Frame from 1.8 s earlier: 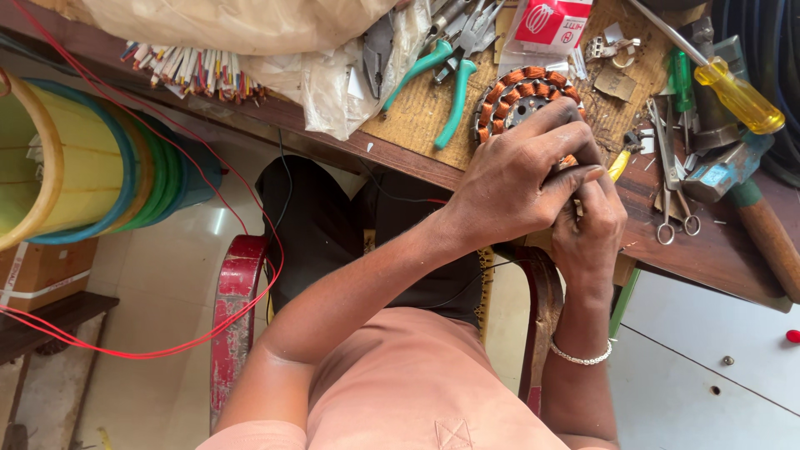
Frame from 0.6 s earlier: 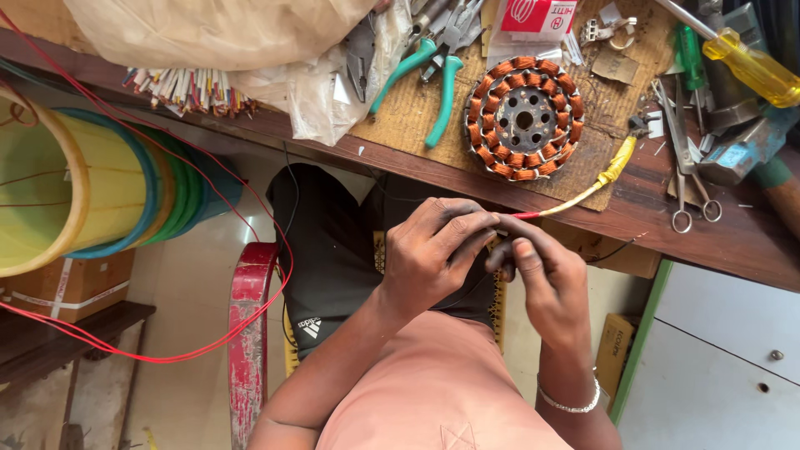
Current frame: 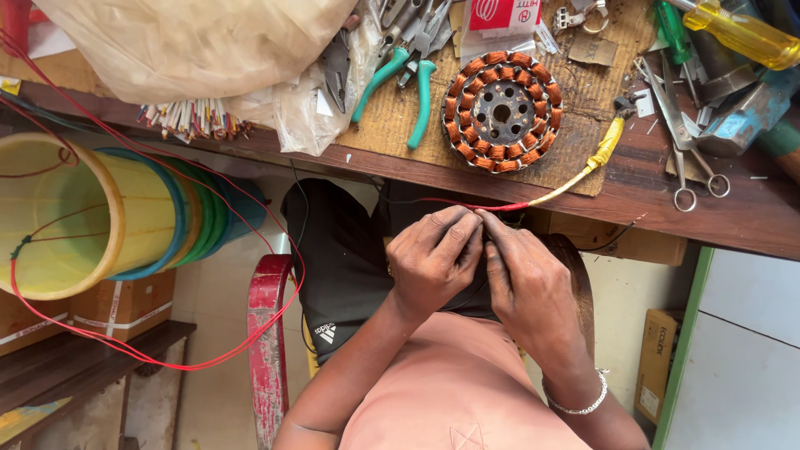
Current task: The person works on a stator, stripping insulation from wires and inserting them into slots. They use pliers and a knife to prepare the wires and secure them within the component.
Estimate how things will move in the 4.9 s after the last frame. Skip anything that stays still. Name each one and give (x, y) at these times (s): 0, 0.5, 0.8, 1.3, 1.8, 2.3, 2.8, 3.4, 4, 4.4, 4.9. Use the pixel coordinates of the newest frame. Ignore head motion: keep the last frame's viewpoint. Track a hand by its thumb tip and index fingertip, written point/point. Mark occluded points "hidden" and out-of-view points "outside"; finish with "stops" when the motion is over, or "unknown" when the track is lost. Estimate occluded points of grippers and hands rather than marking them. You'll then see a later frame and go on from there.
round stator with copper windings: (502, 111) (502, 111) (502, 111) (502, 111) (502, 111) (502, 111) (502, 111) (519, 111) stops
left hand: (475, 224)/(472, 213) (470, 220)/(471, 207) (464, 215)/(460, 203) (464, 211)/(461, 201) (449, 171)/(457, 164) (454, 157)/(456, 148) (579, 220)/(581, 204) (565, 155)/(570, 122) (564, 149)/(561, 135) (565, 146)/(563, 134) (562, 152)/(559, 136)
right hand: (490, 247)/(485, 209) (488, 250)/(482, 211) (477, 242)/(473, 205) (512, 226)/(507, 199) (589, 102)/(584, 72) (591, 119)/(591, 87) (563, 125)/(570, 119) (587, 128)/(586, 143) (584, 129)/(583, 142) (584, 133)/(582, 145) (579, 166)/(586, 167)

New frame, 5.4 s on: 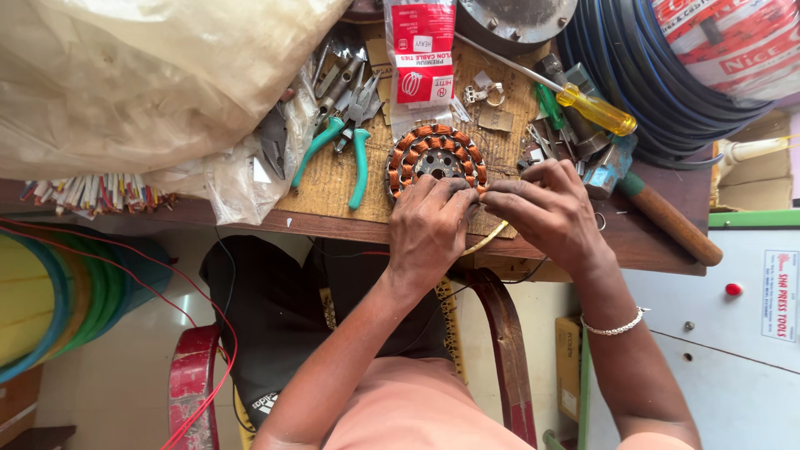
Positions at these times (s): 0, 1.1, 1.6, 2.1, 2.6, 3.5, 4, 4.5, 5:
right hand: (492, 210)/(488, 195) (495, 210)/(487, 202) (520, 181)/(527, 167) (487, 212)/(487, 216) (496, 222)/(479, 204) (502, 219)/(480, 202) (503, 191)/(490, 209) (496, 217)/(486, 204) (516, 186)/(514, 184)

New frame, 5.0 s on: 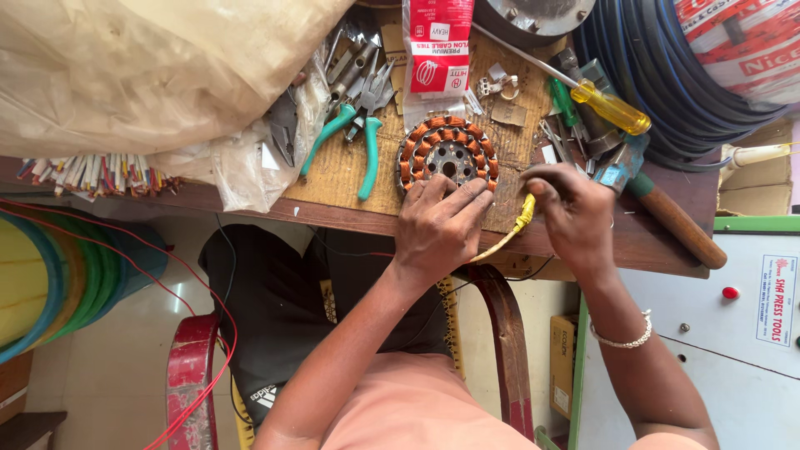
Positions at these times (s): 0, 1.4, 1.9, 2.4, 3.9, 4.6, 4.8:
left hand: (479, 209)/(486, 191) (477, 209)/(482, 190) (479, 209)/(483, 192) (476, 208)/(482, 191) (481, 207)/(479, 194) (464, 220)/(432, 124) (415, 231)/(454, 118)
right hand: (530, 183)/(527, 181) (496, 202)/(507, 197) (523, 191)/(515, 183) (499, 204)/(507, 197) (614, 197)/(615, 204) (599, 196)/(604, 190) (587, 205)/(598, 194)

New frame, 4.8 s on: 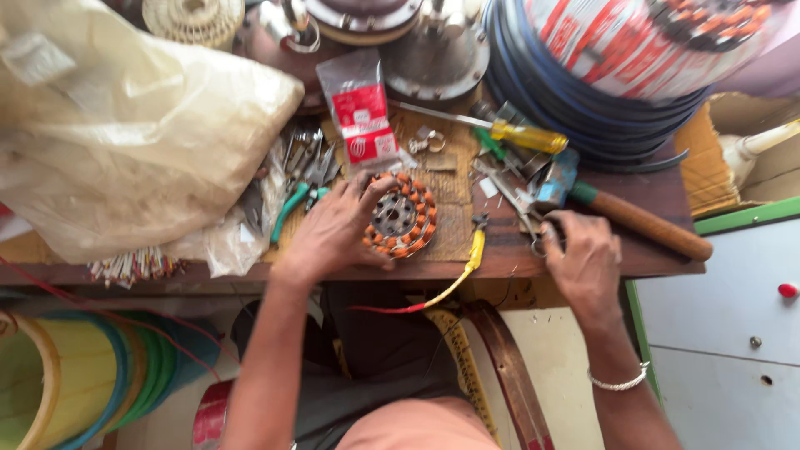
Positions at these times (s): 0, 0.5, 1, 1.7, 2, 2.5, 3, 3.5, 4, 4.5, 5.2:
steel scissors: (519, 206) (524, 208) (530, 211) (572, 349) (478, 373) (426, 294) (394, 293) (400, 297) (489, 278) (432, 280) (415, 282)
left hand: (387, 269)/(391, 178) (426, 250)/(432, 213) (396, 271)/(415, 263) (381, 265)/(375, 256) (375, 277)/(367, 274) (384, 293)/(383, 298) (375, 294)/(371, 300) (381, 294)/(380, 303) (378, 271)/(375, 246) (382, 290)/(392, 298) (389, 295)/(401, 299)
right hand: (544, 226)/(553, 216) (535, 239)/(540, 206) (541, 238)/(541, 192) (559, 359)/(559, 340) (490, 318)/(480, 335) (428, 302)/(427, 288) (407, 297)/(400, 280) (414, 302)/(407, 283) (475, 285)/(476, 274) (430, 286)/(424, 267) (423, 291)/(408, 273)

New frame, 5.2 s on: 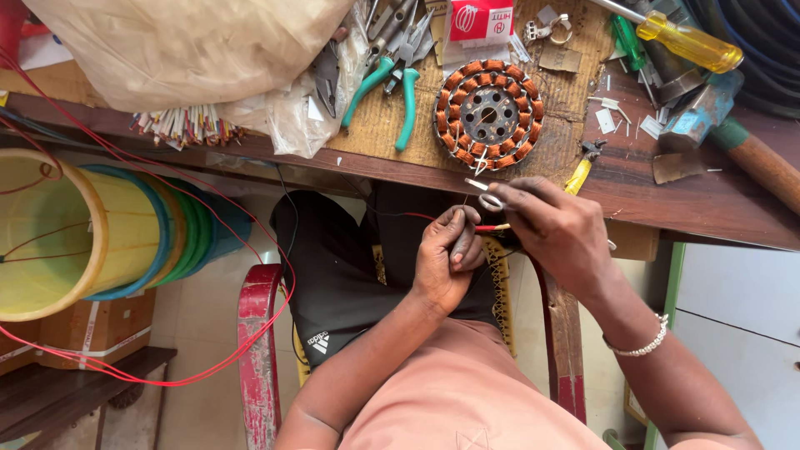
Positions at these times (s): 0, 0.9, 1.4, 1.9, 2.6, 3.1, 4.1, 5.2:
steel scissors: (502, 204) (474, 208) (536, 256) (490, 241) (454, 218) (492, 258) (500, 218) (475, 195)
left hand: (456, 211)/(472, 219) (456, 213)/(460, 210) (479, 159)/(463, 131) (431, 195)/(428, 191) (426, 209)/(431, 203) (440, 198)/(456, 168) (431, 199)/(441, 214) (428, 208)/(437, 222)
right hand: (504, 215)/(493, 190) (493, 213)/(480, 186) (519, 262)/(510, 255) (477, 249)/(473, 233) (462, 222)/(455, 198) (475, 255)/(464, 246) (490, 223)/(486, 206) (474, 198)/(466, 179)

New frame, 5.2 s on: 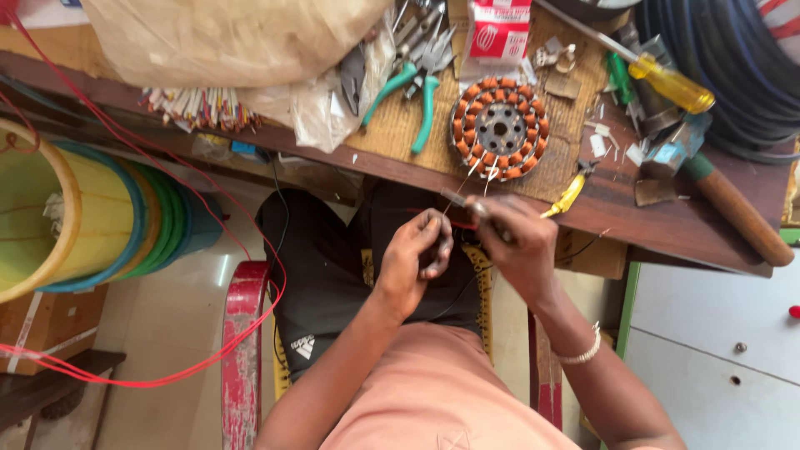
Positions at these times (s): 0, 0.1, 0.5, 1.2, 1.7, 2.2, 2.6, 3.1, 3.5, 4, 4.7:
steel scissors: (481, 212) (494, 235) (511, 277) (451, 220) (461, 205) (494, 257) (492, 256) (460, 213) (467, 205) (464, 207) (503, 240)
left hand: (434, 221)/(443, 235) (446, 229)/(443, 237) (464, 113)/(479, 110) (430, 209)/(434, 216) (424, 218)/(429, 229) (422, 203)/(452, 162) (425, 205)/(416, 208) (430, 217)/(436, 229) (433, 208)/(438, 226) (431, 213)/(425, 217) (437, 215)/(441, 171)
right hand: (480, 215)/(475, 197) (480, 240)/(478, 224) (502, 283)/(498, 272) (457, 220)/(457, 205) (459, 214)/(456, 197) (481, 259)/(477, 248) (480, 260)/(476, 248) (463, 216)/(461, 199) (468, 218)/(464, 200) (462, 219)/(459, 203) (487, 236)/(485, 225)

